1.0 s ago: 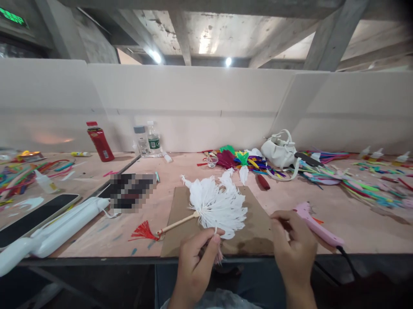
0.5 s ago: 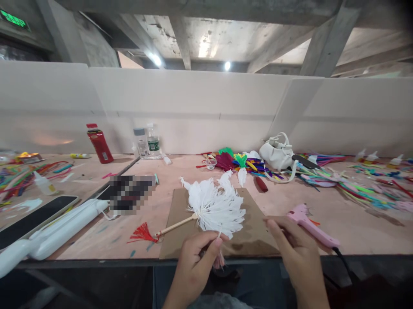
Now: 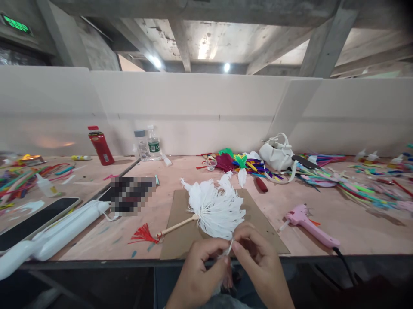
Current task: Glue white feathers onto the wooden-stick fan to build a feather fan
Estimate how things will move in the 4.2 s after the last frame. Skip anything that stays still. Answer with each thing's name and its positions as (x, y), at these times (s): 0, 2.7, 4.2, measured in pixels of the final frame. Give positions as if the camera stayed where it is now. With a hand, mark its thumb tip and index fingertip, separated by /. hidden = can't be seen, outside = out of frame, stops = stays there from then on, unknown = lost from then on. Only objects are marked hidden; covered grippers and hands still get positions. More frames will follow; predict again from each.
pink hot glue gun: (310, 227) (264, 264) (264, 268)
single white feather: (228, 262) (219, 244) (219, 245)
left hand: (235, 254)/(238, 265) (216, 233)/(224, 245) (217, 234)/(224, 251)
right hand: (234, 240)/(235, 251) (254, 281)/(246, 270) (252, 278)/(252, 266)

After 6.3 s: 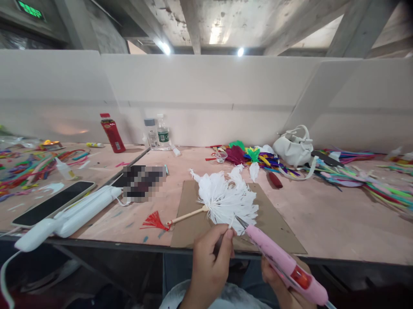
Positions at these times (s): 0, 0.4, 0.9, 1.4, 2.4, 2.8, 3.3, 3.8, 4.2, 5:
white feather fan with wooden handle and red tassel: (222, 203) (222, 203) (222, 203) (222, 203) (222, 203) (222, 203) (222, 203) (223, 201) (221, 181) (239, 220)
pink hot glue gun: (283, 261) (282, 260) (283, 260) (279, 260) (320, 227) (336, 233) stops
single white feather: (231, 238) (232, 239) (232, 238) (231, 237) (223, 233) (224, 232) (234, 255) (314, 223) (321, 240) (266, 195)
left hand: (230, 231)/(236, 248) (231, 231)/(238, 246) (229, 230)/(237, 248) (227, 229)/(234, 251) (219, 221)/(225, 238) (222, 221)/(226, 235) (225, 219)/(228, 238) (205, 204)/(205, 208) (225, 200)/(212, 196) (242, 229)/(241, 229)
right hand: (261, 267)/(262, 262) (263, 266)/(261, 268) (261, 265)/(257, 260) (259, 266)/(258, 258) (319, 224)/(329, 224) (251, 233)/(236, 228) (248, 226)/(240, 222) (294, 227)/(296, 228) (316, 240)/(316, 243) (255, 200)/(263, 214)

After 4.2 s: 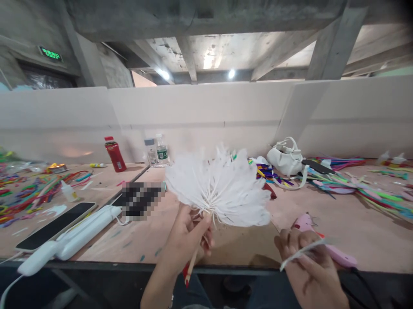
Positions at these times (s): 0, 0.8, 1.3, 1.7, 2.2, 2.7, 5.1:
white feather fan with wooden handle and red tassel: (213, 196) (231, 233) (231, 234) (231, 234) (230, 233) (228, 233) (228, 227)
single white feather: (305, 250) (250, 208) (245, 209) (241, 211) (234, 205) (228, 203) hidden
left hand: (215, 214)/(206, 211) (232, 241)/(235, 243) (234, 244)/(236, 246) (234, 246)/(233, 252) (230, 242)/(229, 242) (228, 239)/(225, 245) (212, 234)/(206, 227)
right hand: (300, 250)/(303, 253) (240, 213)/(249, 226) (235, 215)/(242, 225) (233, 215)/(238, 221) (231, 214)/(236, 213) (229, 201)/(235, 206) (222, 242)/(225, 259)

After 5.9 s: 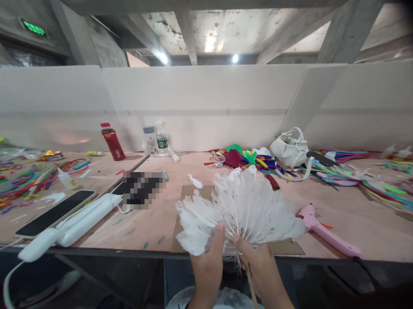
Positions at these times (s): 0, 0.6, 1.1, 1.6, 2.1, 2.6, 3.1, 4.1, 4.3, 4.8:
left hand: (221, 221)/(210, 214) (218, 221)/(201, 210) (217, 222)/(204, 211) (213, 221)/(198, 211) (221, 222)/(208, 212) (222, 222)/(210, 212) (221, 220)/(204, 208) (220, 221)/(202, 208) (219, 222)/(201, 209) (220, 222)/(198, 208)

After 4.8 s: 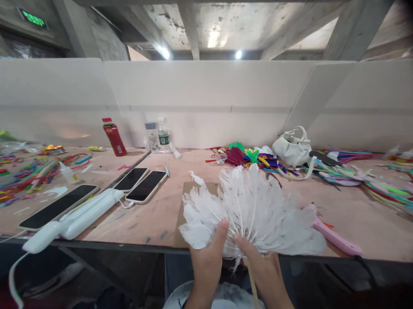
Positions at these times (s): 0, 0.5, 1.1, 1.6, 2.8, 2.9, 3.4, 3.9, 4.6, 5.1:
white feather fan with wooden handle and red tassel: (243, 218) (251, 216) (249, 217) (240, 222) (246, 223) (246, 223) (243, 223) (241, 224) (239, 225) (235, 222)
left hand: (223, 219)/(200, 205) (205, 222)/(200, 221) (177, 215)/(178, 210) (205, 209)/(201, 213) (209, 212)/(206, 206) (209, 211)/(206, 205) (209, 210)/(206, 203) (205, 208)/(202, 202) (196, 204)/(192, 211) (163, 191)/(163, 195)
right hand: (235, 234)/(234, 256) (239, 230)/(242, 254) (238, 231)/(243, 253) (233, 236)/(233, 251) unknown

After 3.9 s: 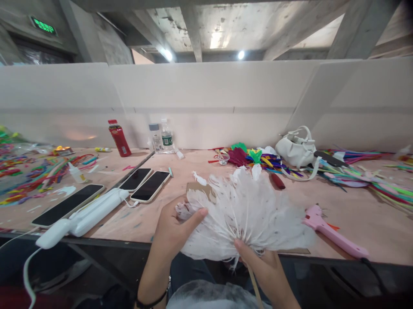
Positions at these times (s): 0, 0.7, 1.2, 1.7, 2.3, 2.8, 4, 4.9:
white feather fan with wooden handle and red tassel: (243, 223) (241, 225) (238, 222) (198, 210) (203, 216) (211, 222) (209, 223) (213, 225)
left hand: (207, 208)/(205, 201) (198, 204)/(195, 210) (167, 190)/(167, 194) (231, 261)/(216, 225) (211, 240)/(210, 246) (217, 243)/(217, 256) (214, 239)/(212, 250) (217, 245)/(218, 249)
right hand: (235, 236)/(233, 241) (236, 238)/(235, 235) (234, 234)/(238, 250) (221, 230)/(217, 205) (254, 226)/(265, 198) unknown

